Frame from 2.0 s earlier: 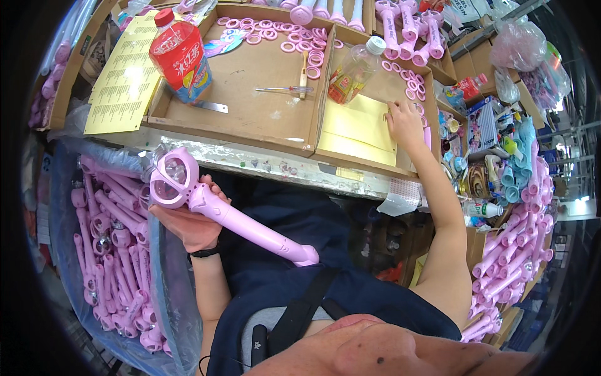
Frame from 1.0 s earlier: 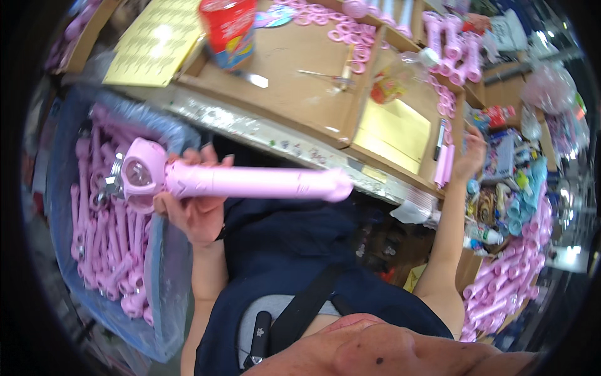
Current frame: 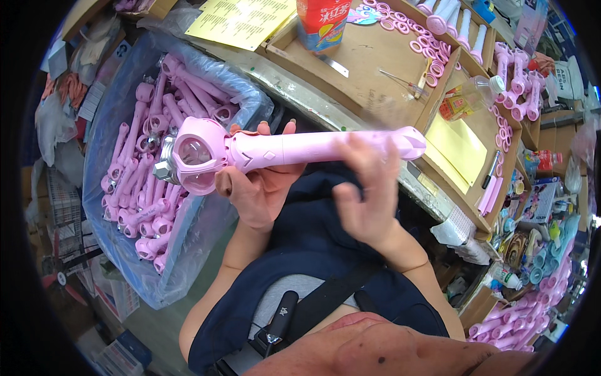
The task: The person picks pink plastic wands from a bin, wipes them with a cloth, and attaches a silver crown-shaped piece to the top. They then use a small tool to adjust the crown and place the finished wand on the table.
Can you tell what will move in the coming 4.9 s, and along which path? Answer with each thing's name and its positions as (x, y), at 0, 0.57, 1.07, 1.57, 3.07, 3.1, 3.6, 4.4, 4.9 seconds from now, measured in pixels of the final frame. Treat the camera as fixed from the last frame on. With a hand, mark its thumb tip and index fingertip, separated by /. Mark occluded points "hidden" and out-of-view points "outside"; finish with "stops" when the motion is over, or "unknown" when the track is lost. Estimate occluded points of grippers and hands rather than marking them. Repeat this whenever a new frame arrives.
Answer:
pink wand with silver crown: (286, 149) (280, 146) (278, 147) (275, 145) (273, 145) (273, 145) (273, 151) (481, 89) (511, 66)
salmon-pink cloth: (255, 195) (249, 191) (252, 194) (252, 194) (246, 192) (246, 192) (247, 193) (289, 125) (356, 65)
clear printed sticker: (381, 146) (398, 147) (336, 143) (334, 142) (327, 143) (329, 143) (331, 149) hidden hidden
left hand: (215, 177)/(237, 127) (209, 170)/(233, 126) (210, 174)/(235, 127) (213, 166)/(235, 126) (211, 163)/(230, 127) (213, 163)/(232, 127) (216, 159)/(243, 127) (326, 78)/(340, 88) (368, 134)/(382, 141)
right hand: (330, 179)/(349, 138) (411, 155)/(412, 150) (355, 144)/(360, 141) (352, 142)/(356, 139) (387, 136)/(399, 129) (376, 144)/(387, 134) (320, 169)/(335, 134) (431, 184)/(439, 159) (502, 59)/(500, 62)

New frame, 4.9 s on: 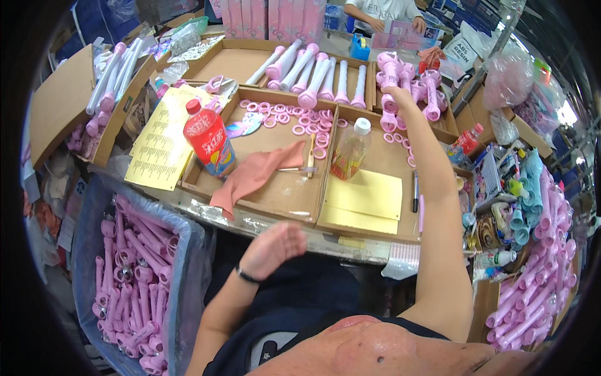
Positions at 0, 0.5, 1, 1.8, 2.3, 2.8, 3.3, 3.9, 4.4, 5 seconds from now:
pink wand with silver crown: (390, 89) (375, 80) stops
yellow label sheet: (364, 199) (364, 199) (364, 199) (364, 195) (378, 213) (368, 238) (363, 229) (368, 229) (363, 223) (366, 196)
clear bottle with white cap: (350, 150) (350, 150) (360, 138) (372, 126) stops
left hand: (278, 227)/(293, 227) (282, 253)/(287, 247) (347, 222)/(339, 203) (343, 217)/(339, 201) (318, 192)/(320, 183) (321, 241)/(314, 243) (326, 232)/(317, 233) (364, 215)/(367, 204) (351, 193)/(344, 192) (348, 156)/(344, 156)
right hand: (381, 89)/(383, 91) (367, 92)/(377, 91) (349, 140)/(365, 113) (399, 181)/(394, 182) (418, 230)/(412, 217) (410, 264)/(411, 239) (379, 237)/(385, 208) (380, 222)/(382, 206) (396, 207)/(391, 209) (389, 169)/(389, 170)

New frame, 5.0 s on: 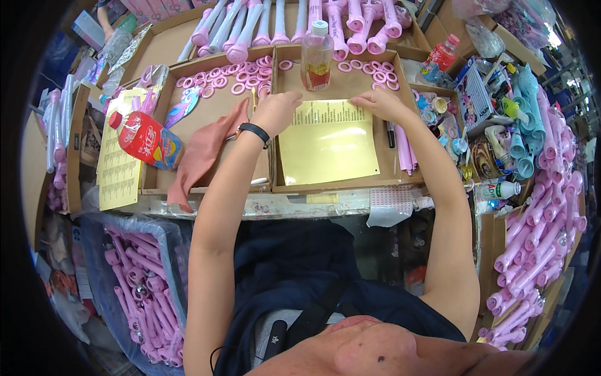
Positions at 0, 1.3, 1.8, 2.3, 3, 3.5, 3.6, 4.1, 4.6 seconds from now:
clear bottle with white cap: (317, 57) (317, 57) (318, 58) (380, 105) (370, 109) stops
small thin white tool: (258, 180) (258, 180) (258, 180) (258, 180) (329, 132) (363, 111) (362, 118) hidden hidden
left hand: (298, 100)/(296, 101) (337, 164)/(325, 121) (341, 168)/(324, 118) (341, 167)/(323, 122) (254, 277)/(252, 272) (249, 265)/(245, 259) (251, 264)/(246, 258) (256, 262)/(252, 255) (259, 263)/(254, 255)
right hand: (353, 102)/(354, 103) (354, 116)/(365, 111) (311, 70)/(338, 43) (374, 114)/(400, 94) (215, 195)/(204, 190) (355, 119)/(358, 112) (357, 123)/(362, 117) (358, 134)/(364, 130) (384, 146)/(386, 144)

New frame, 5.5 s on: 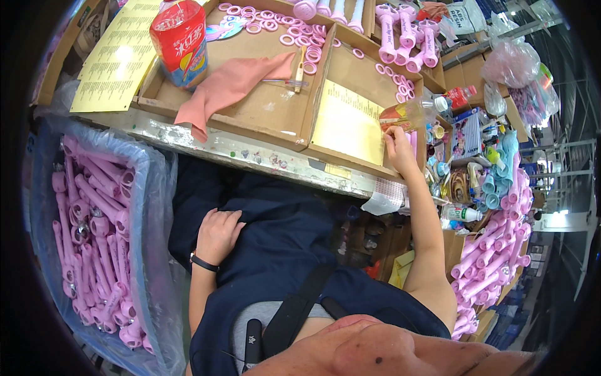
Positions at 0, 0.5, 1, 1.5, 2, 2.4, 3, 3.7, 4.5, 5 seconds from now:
salmon-pink cloth: (227, 86) (227, 86) (227, 86) (227, 86) (227, 86) (227, 86) (227, 86) (227, 89) (226, 93) (199, 186)
right hand: (384, 138)/(385, 132) (380, 141)/(383, 135) (384, 143)/(385, 136) (384, 140)/(385, 136) (389, 139)/(390, 138) (389, 139)/(390, 138) (391, 141)/(390, 141) (379, 232)/(377, 237) (211, 137)/(213, 130) (168, 275)/(168, 269)

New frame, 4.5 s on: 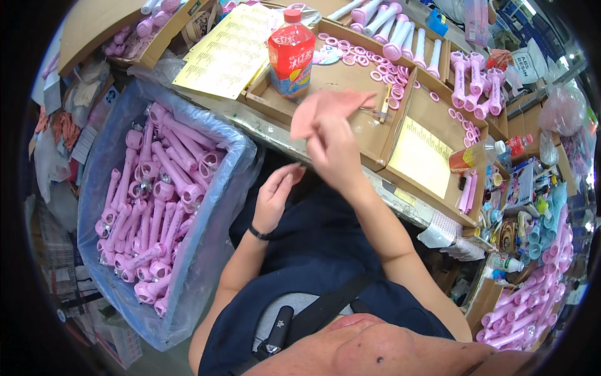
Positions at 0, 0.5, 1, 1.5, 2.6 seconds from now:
salmon-pink cloth: (324, 109) (287, 177) (272, 200) (176, 237) (162, 247)
left hand: (291, 176)/(299, 165) (296, 221)/(303, 193) (284, 202)/(296, 169) (168, 232)/(157, 215) (152, 222)/(154, 221)
right hand: (309, 139)/(313, 134) (233, 238)/(235, 234) (293, 175)/(297, 174) (209, 196)/(217, 187) (194, 210)/(183, 186)

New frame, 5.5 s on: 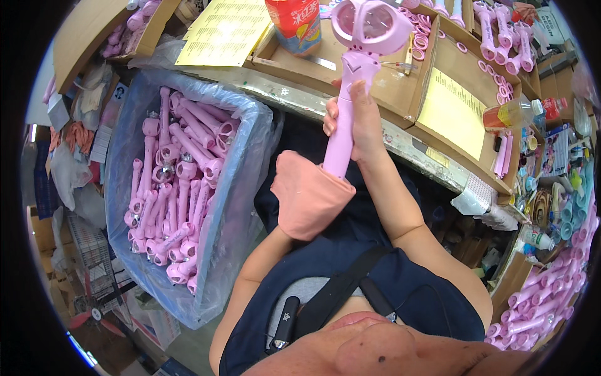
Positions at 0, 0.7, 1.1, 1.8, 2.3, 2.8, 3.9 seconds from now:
pink wand with silver crown: (350, 99) (347, 103) (300, 165) (308, 170) stops
salmon-pink cloth: (308, 196) (302, 179) (246, 174) (247, 172) (251, 179) (262, 187) (251, 176)
left hand: (335, 169)/(335, 181) (288, 143)/(327, 153) (237, 117)/(249, 104) (235, 125)/(268, 112) (258, 139)/(259, 123) (273, 141)/(257, 122) (237, 130)/(255, 114)
right hand: (361, 78)/(330, 83) (329, 87)/(330, 86) (309, 185)/(313, 155) (310, 194)/(304, 167) (303, 188)/(308, 175) (316, 191)/(323, 173) (312, 203)/(314, 187)

